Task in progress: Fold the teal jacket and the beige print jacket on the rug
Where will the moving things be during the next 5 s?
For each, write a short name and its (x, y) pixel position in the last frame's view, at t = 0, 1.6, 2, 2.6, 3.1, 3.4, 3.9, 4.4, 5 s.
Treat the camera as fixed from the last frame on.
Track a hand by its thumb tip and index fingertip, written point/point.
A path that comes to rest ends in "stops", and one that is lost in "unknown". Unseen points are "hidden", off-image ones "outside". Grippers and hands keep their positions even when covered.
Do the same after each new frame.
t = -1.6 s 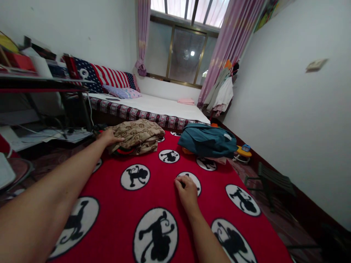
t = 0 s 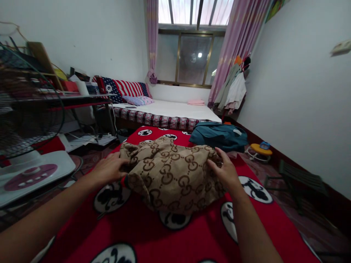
beige print jacket: (171, 174) (190, 191) (190, 195) (177, 200) (177, 197) (184, 186) (175, 184) (174, 181) (174, 199)
left hand: (130, 171)/(132, 164) (172, 189)/(172, 154) (165, 183)/(167, 172) (150, 188)/(150, 162) (135, 190)/(144, 181) (143, 150)/(145, 145) (162, 174)/(167, 164) (135, 226)/(155, 220) (147, 236)/(158, 230)
right hand: (207, 160)/(213, 149) (220, 151)/(215, 151) (139, 261)/(129, 249) (182, 151)/(185, 135) (192, 167)/(190, 164) (225, 143)/(225, 134) (221, 184)/(223, 169) (229, 197)/(225, 187) (234, 215)/(239, 222)

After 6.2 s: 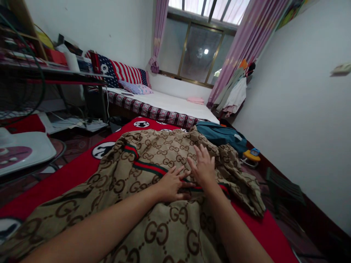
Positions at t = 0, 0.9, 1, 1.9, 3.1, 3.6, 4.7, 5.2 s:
beige print jacket: (162, 186) (168, 187) (169, 189) (170, 204) (168, 194) (169, 183) (172, 189) (175, 194)
left hand: (190, 199)/(195, 185) (146, 136)/(145, 131) (149, 136)/(151, 134) (182, 203)/(184, 187) (191, 189)/(194, 187) (171, 163)/(168, 153) (169, 159)/(171, 154) (109, 163)/(111, 156)
right hand: (193, 159)/(197, 148) (191, 169)/(194, 162) (191, 170)/(194, 162) (217, 182)/(216, 176) (188, 179)/(190, 169) (199, 150)/(205, 136) (169, 180)/(172, 166) (170, 183)/(171, 171)

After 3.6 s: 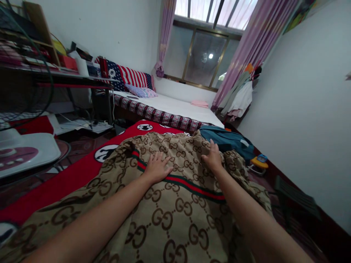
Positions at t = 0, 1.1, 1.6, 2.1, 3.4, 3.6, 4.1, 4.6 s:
beige print jacket: (170, 190) (173, 197) (176, 203) (178, 207) (183, 209) (180, 211) (173, 218) (176, 208)
left hand: (173, 169)/(169, 158) (170, 164)/(173, 159) (109, 168)/(112, 160) (129, 106)/(123, 112) (131, 190)/(133, 190) (113, 221)/(116, 220) (99, 199)/(86, 201) (72, 218)/(75, 212)
right hand: (202, 156)/(208, 142) (170, 188)/(173, 173) (171, 191)/(172, 178) (184, 186)/(179, 182) (188, 182)/(180, 175) (197, 182)/(189, 177) (179, 221)/(176, 224) (218, 171)/(216, 168)

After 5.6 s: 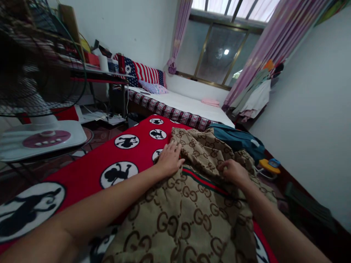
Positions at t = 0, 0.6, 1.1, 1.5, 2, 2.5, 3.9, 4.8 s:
beige print jacket: (197, 191) (197, 180) (196, 177) (197, 185) (196, 193) (196, 196) (200, 196) (202, 185)
left hand: (185, 159)/(182, 147) (186, 169)/(180, 153) (189, 172)/(188, 157) (188, 172)/(186, 157) (186, 172)/(187, 158) (191, 168)/(186, 157) (191, 175)/(187, 162) (181, 153)/(180, 151)
right hand: (226, 172)/(220, 170) (189, 146)/(193, 141) (193, 137)/(191, 133) (179, 145)/(179, 141) (180, 221)/(157, 205) (185, 250)/(161, 232) (294, 143)/(307, 140) (170, 218)/(164, 195)

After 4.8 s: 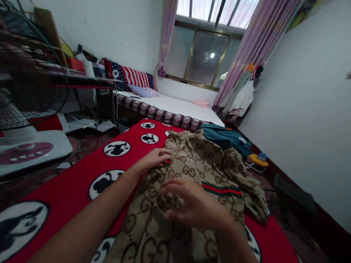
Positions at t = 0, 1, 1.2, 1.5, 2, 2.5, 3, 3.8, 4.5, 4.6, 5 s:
beige print jacket: (195, 186) (192, 185) (194, 185) (191, 186) (180, 179) (179, 192) (180, 191) (179, 181) (176, 192) (173, 194) (174, 195)
left hand: (172, 157)/(172, 155) (181, 150)/(170, 136) (180, 150)/(169, 137) (179, 152)/(174, 142) (175, 138)/(173, 126) (148, 232)/(170, 208) unknown
right hand: (163, 224)/(157, 202) (178, 173)/(178, 168) (181, 174)/(185, 163) (182, 173)/(182, 163) (179, 163)/(181, 152) (202, 202)/(201, 191) (222, 204)/(216, 195) (263, 191)/(258, 188) (205, 170)/(204, 162) (215, 197)/(217, 184) (219, 259)/(224, 216)

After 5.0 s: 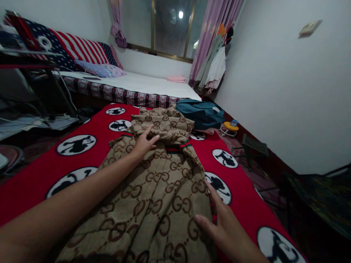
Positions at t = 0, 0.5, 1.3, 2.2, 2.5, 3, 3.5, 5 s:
beige print jacket: (154, 175) (142, 165) (143, 159) (144, 159) (144, 158) (144, 158) (144, 160) (139, 164)
left hand: (159, 136)/(152, 125) (148, 106)/(145, 98) (172, 154)/(174, 141) (172, 160)/(173, 147) (171, 160)/(172, 147) (167, 154)/(169, 152) (151, 123)/(146, 109) (95, 128)/(80, 122)
right hand: (198, 214)/(202, 180) (140, 229)/(142, 186) (126, 210)/(121, 197) (156, 111)/(157, 105) (143, 127)/(149, 116) (160, 136)/(155, 133) (160, 143)/(152, 144) (158, 133)/(160, 128)

